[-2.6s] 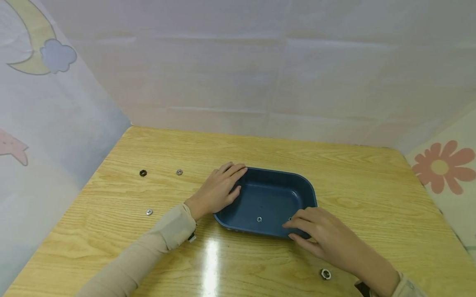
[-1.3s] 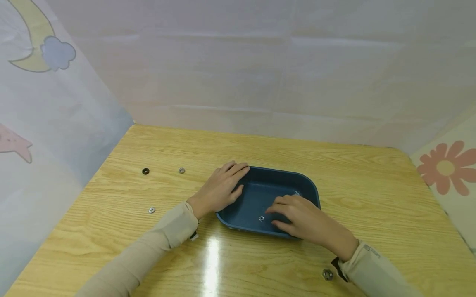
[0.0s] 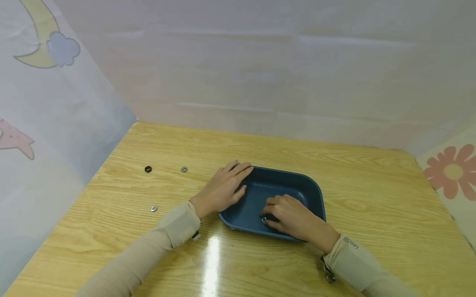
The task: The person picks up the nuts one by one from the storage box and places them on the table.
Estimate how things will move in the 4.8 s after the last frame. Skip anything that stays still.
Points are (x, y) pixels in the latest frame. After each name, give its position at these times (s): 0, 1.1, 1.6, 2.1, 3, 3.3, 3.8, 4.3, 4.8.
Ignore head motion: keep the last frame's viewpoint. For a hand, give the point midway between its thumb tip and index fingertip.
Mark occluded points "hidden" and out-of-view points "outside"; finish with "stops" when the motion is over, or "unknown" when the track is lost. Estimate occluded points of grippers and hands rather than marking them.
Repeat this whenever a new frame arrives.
small silver nut: (264, 219) (266, 214) (276, 213) (289, 212) (324, 210) (336, 212) (349, 221) (358, 228) (359, 234)
right hand: (268, 222) (271, 217) (280, 215) (292, 214) (328, 214) (339, 216) (354, 224) (360, 232) (363, 237)

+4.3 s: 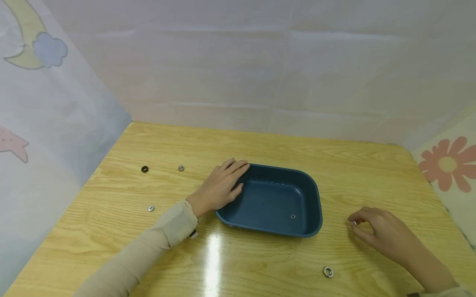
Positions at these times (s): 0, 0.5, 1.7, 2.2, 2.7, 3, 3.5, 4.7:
right hand: (356, 226) (359, 231) (361, 234) (357, 231) (347, 221) (337, 214) (322, 209) (298, 216)

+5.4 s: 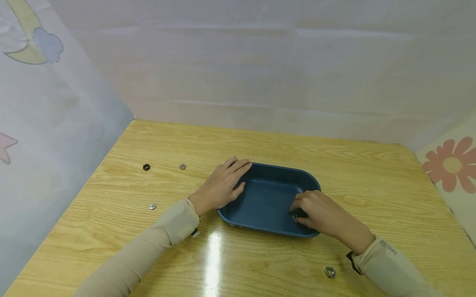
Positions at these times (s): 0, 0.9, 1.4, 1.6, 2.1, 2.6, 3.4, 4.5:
small silver nut: (295, 217) (294, 215) (296, 209) (295, 208) (300, 203) (306, 198) (315, 196) (335, 199)
right hand: (298, 218) (299, 217) (300, 214) (299, 211) (303, 205) (309, 201) (318, 199) (339, 202)

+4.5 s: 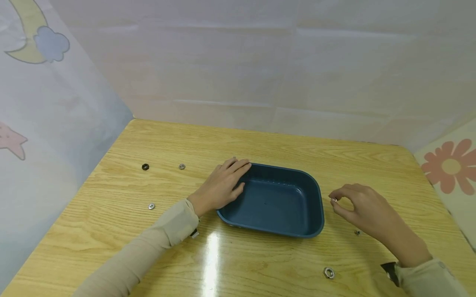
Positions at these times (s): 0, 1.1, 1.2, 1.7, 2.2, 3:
small silver nut: (334, 200) (356, 205) (357, 205) (368, 210) (371, 213) hidden
right hand: (338, 203) (360, 208) (362, 210) (371, 213) (377, 218) unknown

